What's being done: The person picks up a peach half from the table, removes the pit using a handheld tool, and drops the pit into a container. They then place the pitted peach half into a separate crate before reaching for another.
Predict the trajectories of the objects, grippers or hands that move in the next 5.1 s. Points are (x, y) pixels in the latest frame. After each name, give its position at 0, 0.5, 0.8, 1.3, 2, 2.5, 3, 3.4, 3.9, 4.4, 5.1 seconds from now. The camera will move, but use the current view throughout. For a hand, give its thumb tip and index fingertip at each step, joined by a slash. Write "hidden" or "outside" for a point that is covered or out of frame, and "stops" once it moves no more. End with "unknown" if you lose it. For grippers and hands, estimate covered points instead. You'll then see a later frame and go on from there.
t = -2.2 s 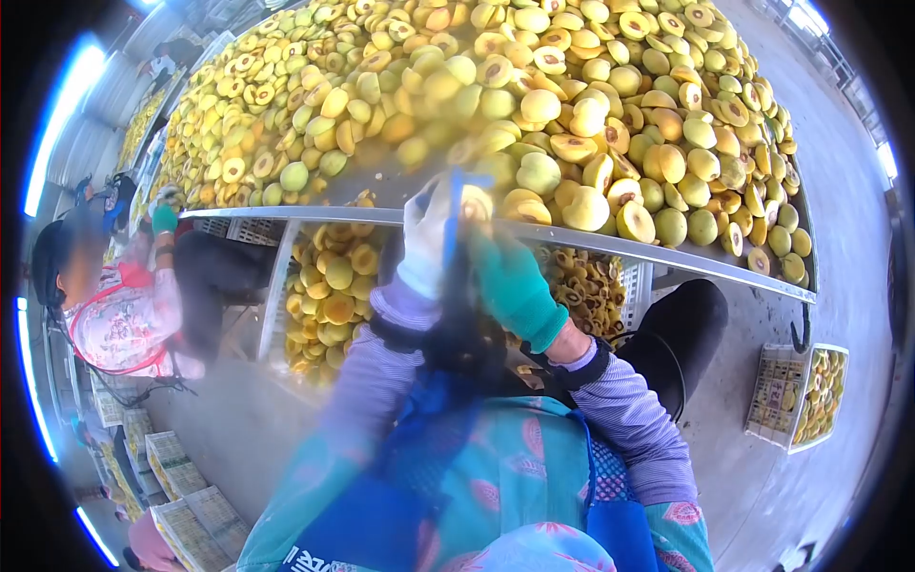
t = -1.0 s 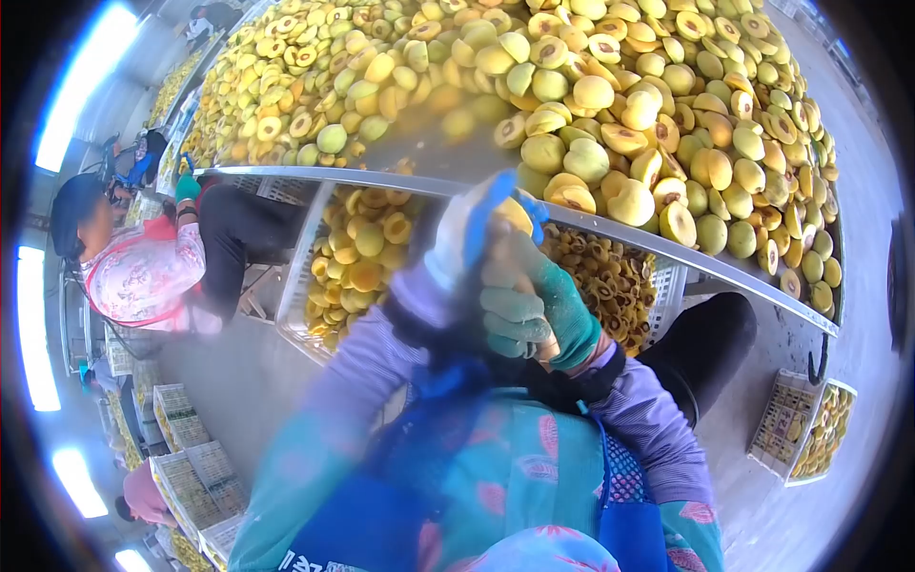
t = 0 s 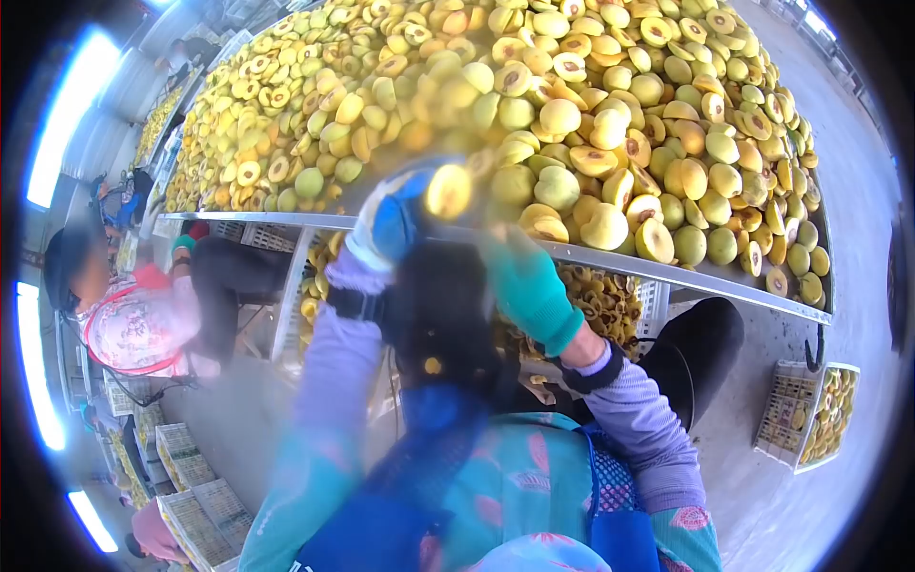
wooden-handled pitting tool: (493, 246) (490, 277) (507, 349) (530, 338) (506, 277) (506, 307) (516, 349) (477, 342) (517, 340) (519, 338) (496, 349)
yellow peach half: (448, 192) (487, 233) (487, 251) hidden hidden hidden hidden hidden hidden hidden hidden
yellow peach half: (483, 162) (483, 162) (483, 162) (489, 151) (494, 239) (512, 250) (527, 259) (467, 276) hidden hidden hidden
left hand: (447, 194)/(456, 165) (500, 245)/(480, 196) (491, 248)/(486, 217) (478, 166)/(472, 139) (513, 247)/(506, 216) (517, 248)/(519, 214) (531, 261)/(540, 234) (453, 254)/(472, 250) (396, 268)/(390, 251) (355, 256)/(346, 252) (331, 310)/(323, 298)
right hand: (489, 254)/(487, 246) (475, 297)/(479, 264) (488, 275)/(477, 318) (531, 284)/(520, 315) (498, 284)/(502, 270) (491, 300)/(490, 272) (518, 282)/(500, 311) (487, 293)/(468, 336) (520, 295)/(504, 324) (524, 292)/(504, 321) (497, 303)/(485, 334)

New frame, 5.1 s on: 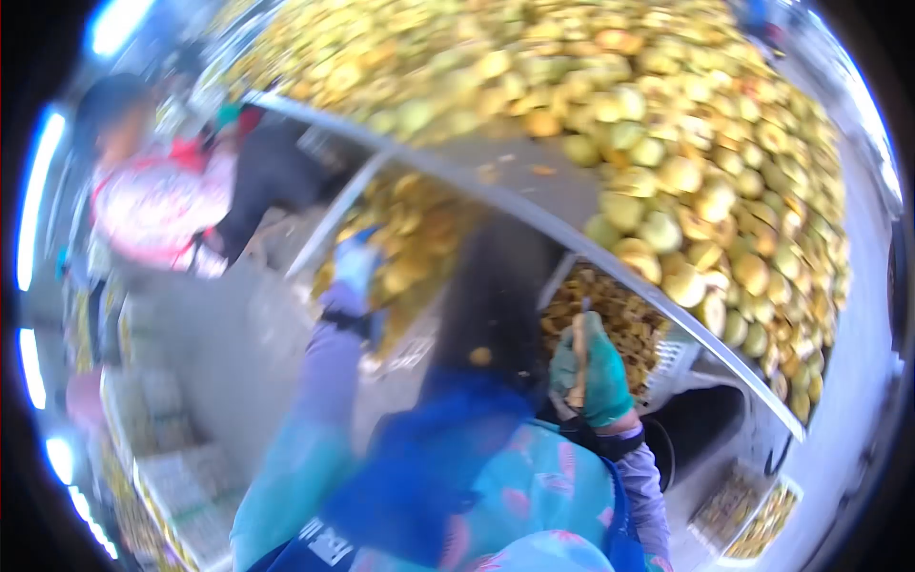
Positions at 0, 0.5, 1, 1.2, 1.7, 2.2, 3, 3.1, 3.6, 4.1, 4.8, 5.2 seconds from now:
wooden-handled pitting tool: (579, 357) (797, 271) (770, 239) (740, 210) (724, 186) (669, 258) (614, 328) (634, 316) (651, 266) (639, 288) (586, 377) (586, 370)
yellow peach half: hidden hidden hidden hidden hidden hidden (603, 222) (603, 222) (612, 228) (634, 258) (593, 311) (592, 323)
left hand: (381, 249)/(375, 234) (532, 159)/(538, 132) (709, 181)/(710, 156) (682, 176)/(680, 154) (622, 147)/(627, 119) (636, 214)/(641, 200) (601, 179)/(597, 149) (609, 158)/(613, 144) (642, 247)/(654, 220) (649, 263)/(657, 233) (614, 327)/(624, 318) (616, 321)/(617, 318)
right hand: (598, 316)/(573, 340) (790, 277)/(790, 274) (768, 236)/(770, 238) (736, 212)/(740, 211) (717, 185)/(726, 183) (655, 255)/(657, 248) (633, 299)/(617, 297) (639, 300)/(627, 296) (642, 271)/(650, 257) (632, 284)/(640, 285) (590, 360)/(575, 356) (586, 347)/(574, 347)

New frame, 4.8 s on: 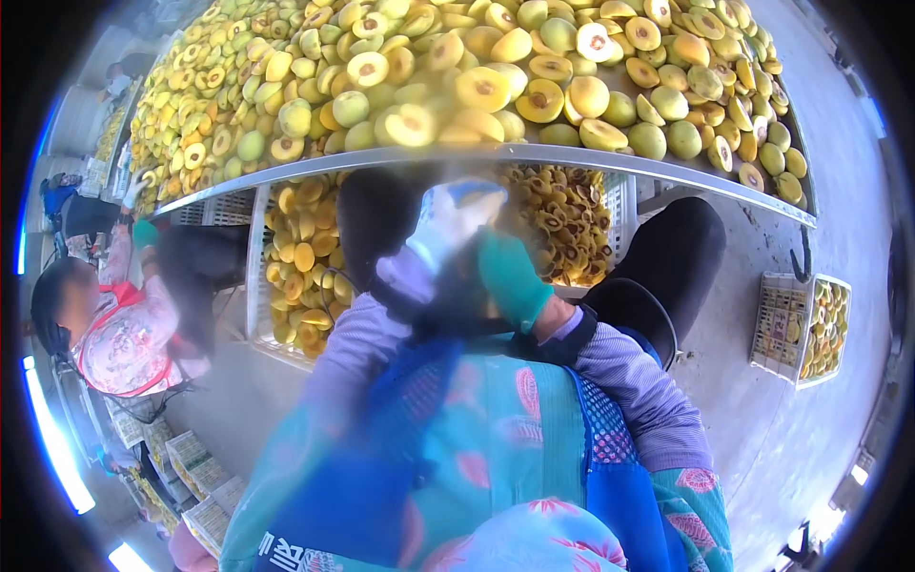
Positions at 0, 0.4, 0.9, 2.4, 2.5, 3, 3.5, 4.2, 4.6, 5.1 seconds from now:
wooden-handled pitting tool: (486, 272) (495, 264) (512, 220) hidden hidden (629, 220) (550, 205) (434, 192) (435, 202) (451, 250)
yellow peach half: (479, 204) (495, 216) (495, 217) (488, 204) (485, 205) (560, 225) hidden hidden hidden hidden
yellow peach half: hidden hidden hidden hidden hidden hidden hidden (408, 146) (422, 161) (449, 182)
left hand: (489, 207)/(496, 193) (500, 200)/(504, 197) (499, 222)/(510, 190) (519, 204)/(514, 201) (513, 200)/(508, 201) (595, 166)/(616, 189) (517, 210)/(523, 204) (410, 154)/(404, 125) (423, 156)/(416, 134) (450, 186)/(446, 141)
right hand: (476, 253)/(463, 258) (480, 242)/(471, 249) (507, 232)/(508, 202) (497, 225)/(483, 239) (503, 221)/(486, 242) (608, 224)/(603, 197) (782, 167)/(793, 160) (421, 197)/(435, 190) (421, 210)/(438, 211) (438, 214)/(436, 237)

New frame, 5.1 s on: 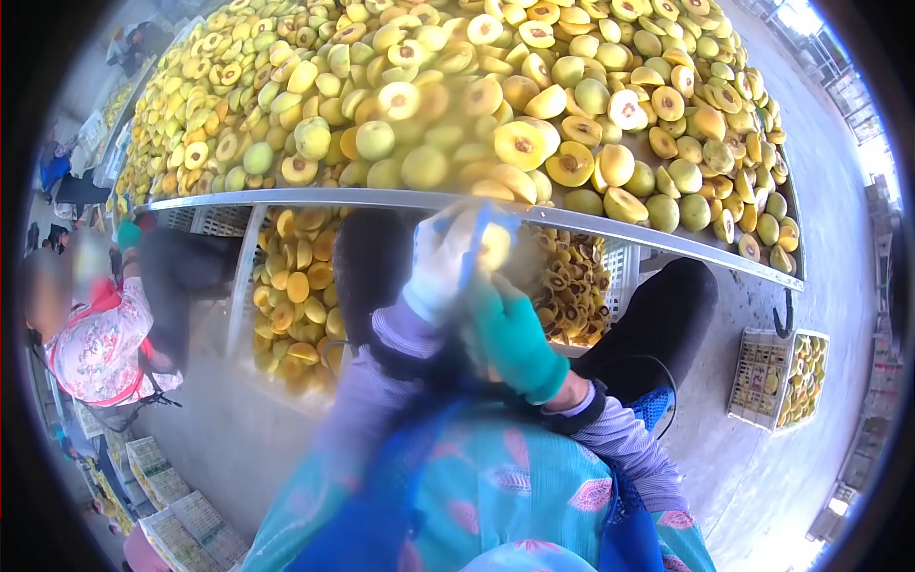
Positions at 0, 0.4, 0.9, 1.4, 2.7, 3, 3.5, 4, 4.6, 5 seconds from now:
wooden-handled pitting tool: (485, 315) (514, 316) (523, 249) (557, 171) (484, 260) (483, 271) (492, 334) (541, 309) (534, 262) (530, 288)
yellow peach half: (493, 246) (331, 280) hidden hidden hidden hidden hidden hidden hidden hidden
greenish peach half: (425, 167) (425, 167) (373, 131) (507, 188) (535, 147) stops
yellow peach half: hidden hidden hidden hidden (459, 228) (472, 237) (501, 279) (522, 247) (328, 309) hidden
left hand: (494, 250)/(495, 202) (344, 257)/(324, 248) (362, 120)/(380, 115) (505, 194)/(505, 157) (462, 231)/(475, 205) (498, 246)/(491, 220) (509, 276)/(512, 256) (510, 218)/(534, 224) (335, 308)/(323, 283) (307, 297)/(293, 301)
right hand: (476, 277)/(469, 299) (515, 282)/(498, 308) (499, 249)/(494, 243) (508, 179)/(513, 164) (474, 266)/(486, 256) (468, 268)/(486, 264) (475, 329)/(471, 304) (536, 271)/(520, 279) (529, 223)/(524, 242) (524, 247)/(514, 263)

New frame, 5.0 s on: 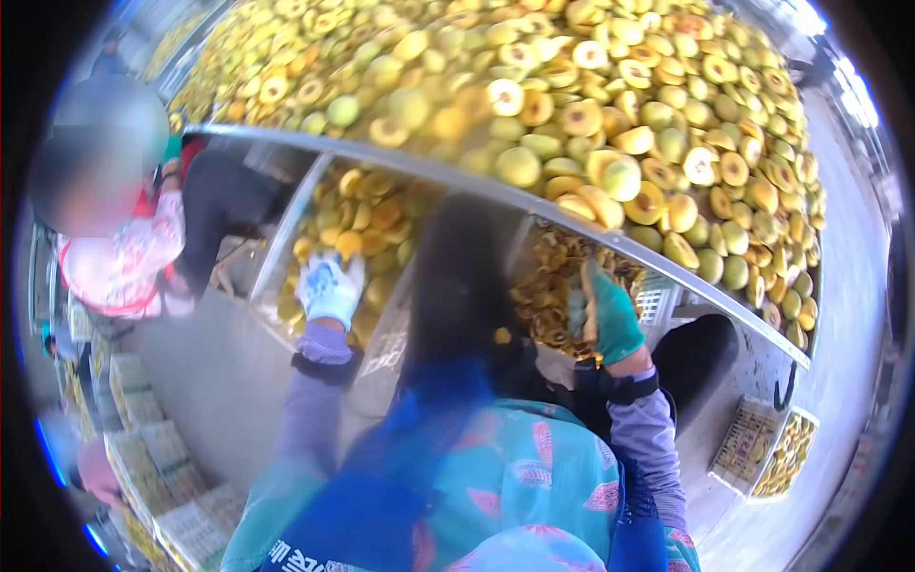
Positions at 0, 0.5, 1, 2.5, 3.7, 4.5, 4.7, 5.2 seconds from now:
wooden-handled pitting tool: (589, 303) (608, 326) (596, 315) (580, 272) (617, 272) (582, 324) (581, 330) (593, 324)
yellow peach half: hidden hidden hidden hidden (593, 247) (611, 261) (609, 266) (437, 248)
left hand: (368, 258)/(350, 258) (513, 138)/(510, 117) (392, 203)/(378, 191) (605, 252)/(603, 222) (597, 260)/(606, 228) (612, 262)/(618, 244) (618, 247)/(618, 247) (461, 221)/(453, 208)
right hand: (594, 265)/(580, 277) (621, 282)/(597, 300) (607, 283)/(584, 300) (578, 300)/(580, 264) (597, 282)/(596, 275) (587, 288)/(572, 291) (599, 282)/(571, 310) (605, 281)/(584, 303)

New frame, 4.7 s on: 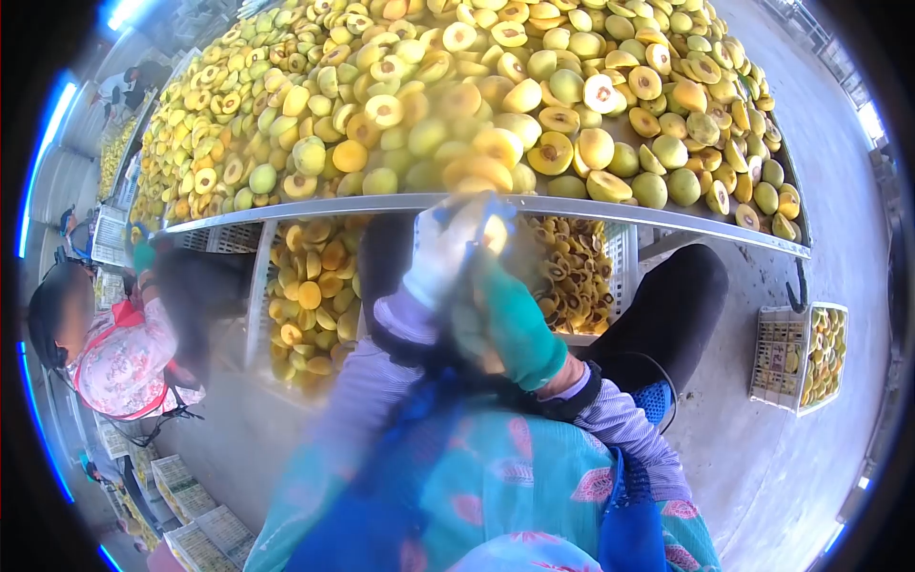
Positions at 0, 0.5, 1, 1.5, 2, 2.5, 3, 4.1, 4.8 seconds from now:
wooden-handled pitting tool: (483, 307) (511, 296) (483, 271) (455, 242) (468, 262) (484, 312) (482, 316) (491, 296) (452, 234)
yellow peach half: (493, 233) (345, 275) hidden hidden hidden hidden hidden hidden hidden
yellow peach half: hidden hidden (377, 164) (439, 202) (464, 213) (486, 230) (486, 237) hidden hidden
yellow peach half: hidden hidden hidden hidden hidden hidden hidden (303, 155) (426, 197)
left hand: (490, 212)/(500, 211) (354, 245)/(349, 235) (365, 156)/(381, 147) (458, 195)/(448, 177) (466, 203)/(471, 187) (497, 208)/(504, 209) (508, 206)/(515, 213) (315, 175)/(287, 164) (418, 178)/(435, 161)
right hand: (484, 253)/(466, 291) (510, 248)/(492, 279) (479, 230)/(466, 240) (440, 245)/(461, 236) (451, 259)/(451, 256) (477, 257)/(453, 278) (479, 240)/(451, 278) (491, 249)/(477, 281) (443, 234)/(448, 242)

